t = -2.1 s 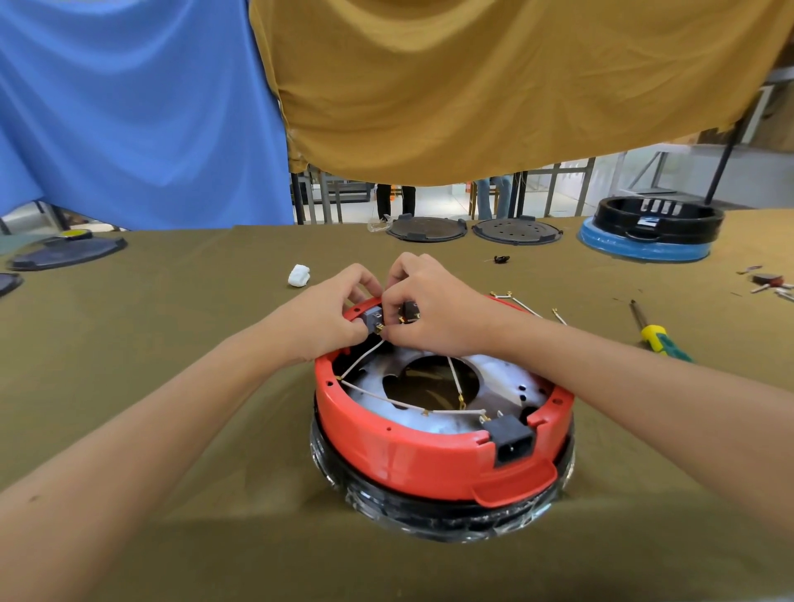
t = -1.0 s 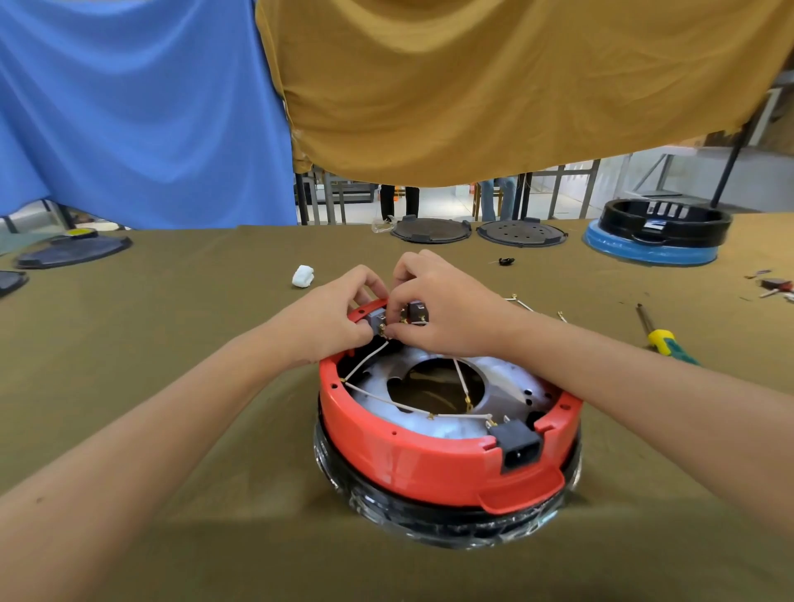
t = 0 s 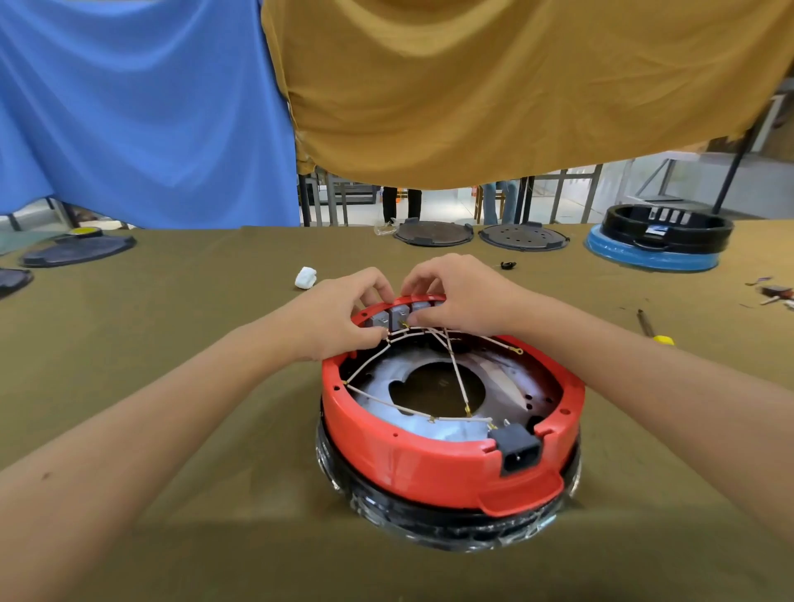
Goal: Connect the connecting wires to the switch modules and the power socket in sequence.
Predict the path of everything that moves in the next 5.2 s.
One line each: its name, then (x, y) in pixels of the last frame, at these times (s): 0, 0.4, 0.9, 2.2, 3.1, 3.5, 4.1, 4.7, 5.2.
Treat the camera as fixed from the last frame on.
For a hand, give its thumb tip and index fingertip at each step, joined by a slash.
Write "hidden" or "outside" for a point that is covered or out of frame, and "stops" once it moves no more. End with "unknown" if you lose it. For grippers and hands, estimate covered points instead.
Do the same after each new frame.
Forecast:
round red appliance housing with black base: (450, 420) (441, 423) (437, 422) (435, 416) (433, 414) (430, 414) (427, 389) (427, 371) (428, 365)
white connecting wire with brass terminals: hidden hidden hidden hidden hidden hidden (581, 342) (565, 330) (545, 293)
left hand: (386, 330)/(394, 304) (386, 329)/(403, 303) (388, 329)/(404, 304) (389, 323)/(405, 303) (390, 319)/(407, 299) (397, 317)/(408, 301) (386, 302)/(362, 287) (363, 297)/(372, 284) (339, 302)/(358, 297)
right hand: (405, 319)/(400, 297) (413, 319)/(410, 299) (414, 320)/(413, 298) (417, 291)/(420, 302) (418, 293)/(420, 301) (420, 293)/(422, 301) (579, 322)/(590, 331) (568, 333)/(577, 341) (547, 292)/(534, 287)

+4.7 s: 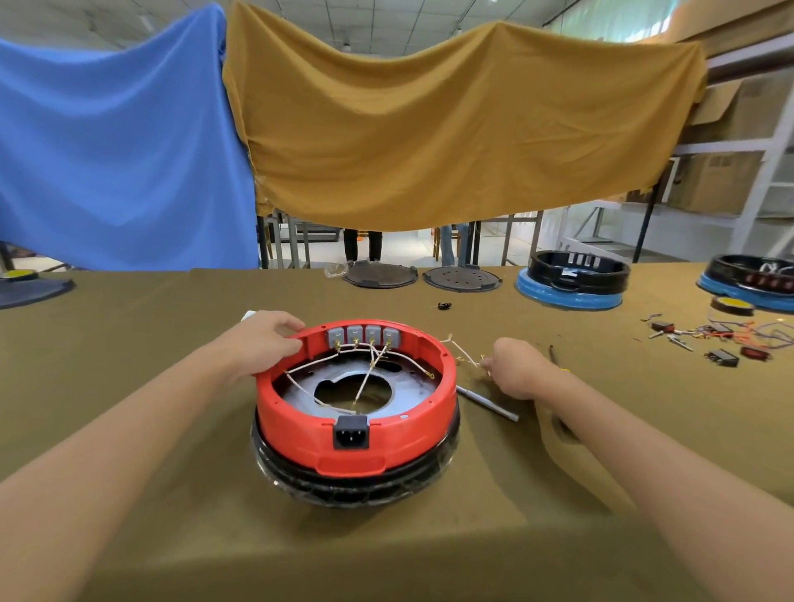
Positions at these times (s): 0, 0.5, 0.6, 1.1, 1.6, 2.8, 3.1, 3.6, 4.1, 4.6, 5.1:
round red appliance housing with black base: (356, 408) (357, 402) (358, 398) (361, 395) (374, 396) (374, 395) (374, 395) (374, 395) (374, 395) (374, 395) (383, 398)
white connecting wire with brass terminals: (485, 365) (460, 334) (449, 332) (407, 318) (374, 312) (361, 325) (360, 322) (365, 324) (350, 327) (350, 328) (376, 334)
left hand: (297, 341)/(308, 328) (274, 345)/(293, 341) (290, 325)/(288, 315) (293, 352)/(315, 334) (311, 354)/(322, 326) (332, 330)/(335, 332) (329, 327)/(332, 327) (333, 333)/(337, 335) (334, 324)/(337, 328) (325, 321)/(334, 322) (310, 344)/(321, 320)
right hand: (487, 368)/(496, 375) (462, 332)/(451, 329) (443, 324)/(428, 316) (408, 306)/(393, 307) (358, 311)/(353, 316) (355, 333)/(350, 320) (359, 327)/(354, 325) (357, 330)/(354, 328) (354, 328)/(350, 327) (353, 328)/(344, 325) (356, 322)/(350, 326)

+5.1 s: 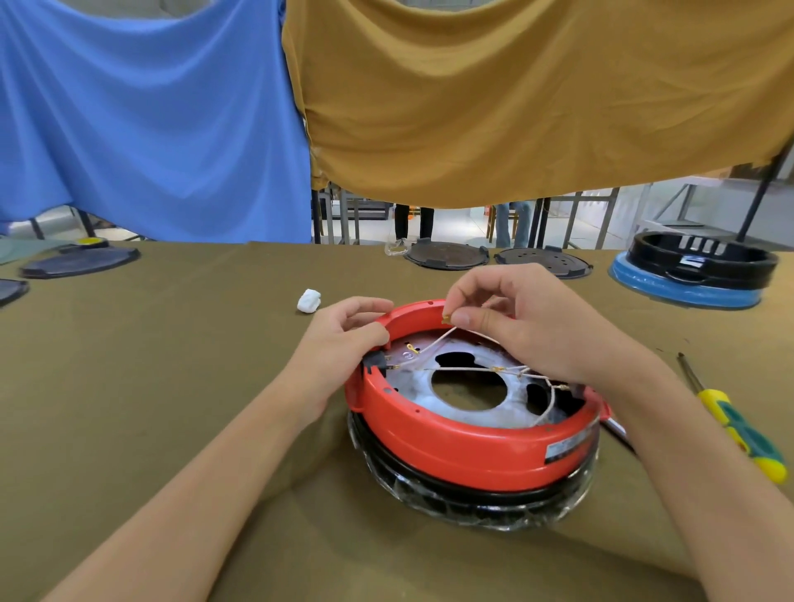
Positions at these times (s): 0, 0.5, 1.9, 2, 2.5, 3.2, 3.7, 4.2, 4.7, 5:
white connecting wire with brass terminals: (478, 333) (411, 331) (396, 363) (396, 363) (392, 364) (392, 364) (393, 365) (457, 373) (444, 374) (452, 369)
left hand: (383, 336)/(397, 308) (384, 338)/(403, 313) (382, 342)/(410, 316) (382, 342)/(410, 316) (381, 341)/(409, 317) (381, 342)/(411, 317) (399, 354)/(407, 317) (393, 359)/(416, 304) (391, 360)/(415, 312) (391, 358)/(415, 313)
right hand: (450, 315)/(444, 320) (411, 330)/(404, 333) (402, 355)/(397, 362) (400, 356)/(395, 364) (394, 356)/(390, 364) (395, 360)/(400, 369) (397, 360)/(394, 364) (439, 332)/(436, 338) (445, 365)/(448, 369) (446, 352)/(447, 358)

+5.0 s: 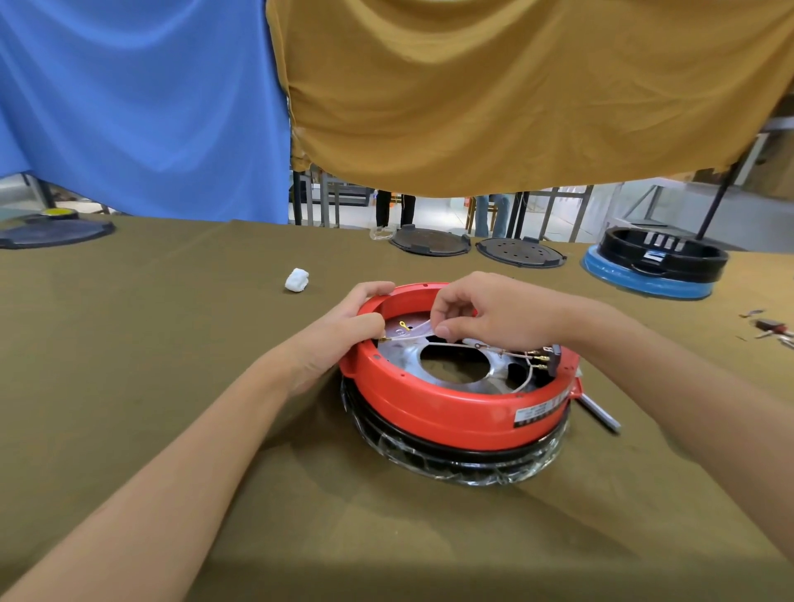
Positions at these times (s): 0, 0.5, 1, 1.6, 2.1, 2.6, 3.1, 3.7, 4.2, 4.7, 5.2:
round red appliance housing with black base: (458, 382) (457, 382) (458, 382) (435, 383) (436, 385) (451, 394) (460, 407) stops
white connecting wire with brass terminals: (440, 340) (441, 339) (446, 338) (447, 355) stops
short white connecting wire with brass terminals: hidden hidden hidden (567, 355) (563, 346) (558, 304) (444, 296) (406, 298) (406, 300) (399, 298) (399, 321)
left hand: (383, 331)/(405, 291) (383, 332)/(405, 291) (387, 325)/(405, 291) (362, 313)/(380, 282) (359, 315)/(380, 294) (368, 323)/(391, 298) (379, 323)/(398, 300) (388, 294)/(394, 284) (380, 289)/(387, 292) (382, 294)/(388, 292) (373, 308)/(392, 297)
right hand: (434, 326)/(434, 332) (437, 331)/(435, 335) (442, 320)/(442, 333) (590, 295)/(577, 286) (566, 344)/(575, 357) (554, 289)/(538, 288) (424, 275)/(415, 288) (400, 292)/(391, 309) (398, 293)/(392, 304) (396, 295)/(392, 306) (398, 318)/(394, 325)

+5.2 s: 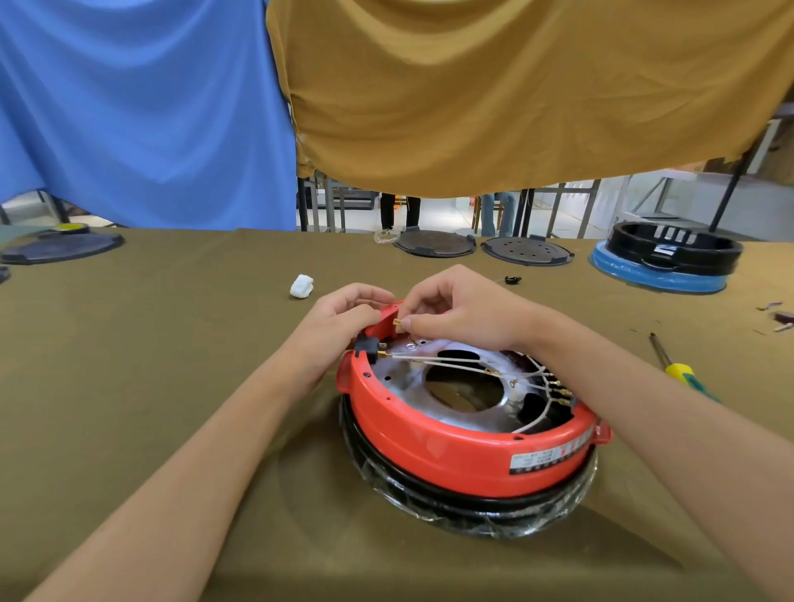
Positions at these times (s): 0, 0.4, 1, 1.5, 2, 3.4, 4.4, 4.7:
short white connecting wire with brass terminals: (402, 325) (401, 337) (395, 348) (388, 348) (401, 347) (408, 351) (427, 338) (427, 338)
left hand: (376, 313)/(395, 301) (378, 311)/(396, 302) (378, 313)/(396, 304) (379, 314)/(398, 304) (379, 315)/(400, 305) (385, 343)/(407, 293) (382, 331)/(403, 300) (380, 329)/(405, 299)
right hand: (402, 322)/(398, 330) (403, 335)/(403, 344) (398, 342)/(398, 357) (397, 344)/(394, 355) (389, 327)/(393, 348) (393, 343)/(394, 345) (418, 256)/(411, 273) (539, 246)/(525, 252)

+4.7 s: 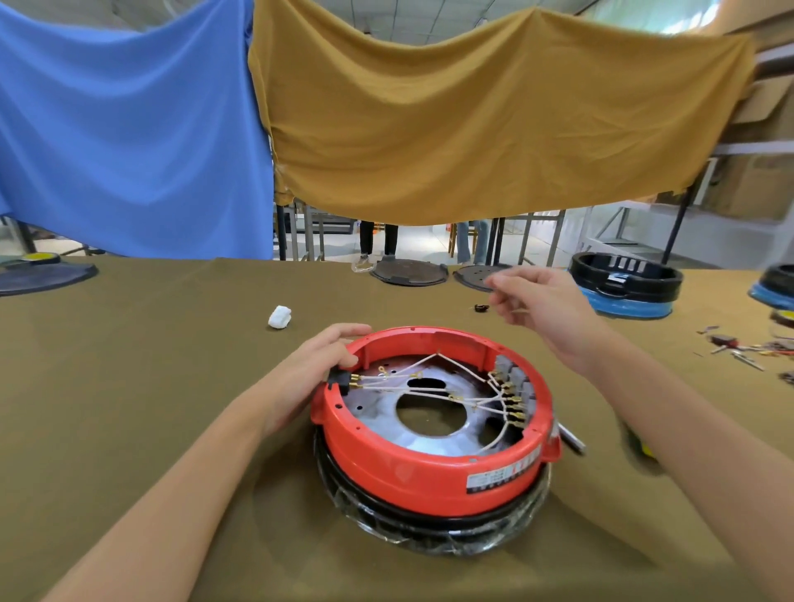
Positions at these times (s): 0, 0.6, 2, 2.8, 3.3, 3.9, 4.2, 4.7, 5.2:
round red appliance housing with black base: (434, 434) (394, 410) (405, 428) (434, 452) (447, 467) (447, 467) (447, 467) (456, 487) (455, 479)
white jumper wire with four brass connectors: hidden (506, 361) (526, 296) (474, 262) (464, 306) (495, 312) (534, 315) (543, 338) (522, 325)
left hand: (353, 360)/(377, 332) (311, 361)/(338, 324) (332, 350)/(353, 326) (381, 346)/(386, 336) (427, 292)/(433, 289) (432, 299)/(442, 301) (371, 335)/(367, 300) (346, 391)/(338, 373) (345, 376)/(358, 372)
right hand: (497, 282)/(485, 288) (501, 366)/(519, 381) (535, 312)/(524, 312) (487, 284)/(479, 289) (470, 309)/(465, 307) (497, 313)/(501, 328) (544, 320)/(527, 330) (553, 336)/(533, 348) (537, 316)/(517, 331)

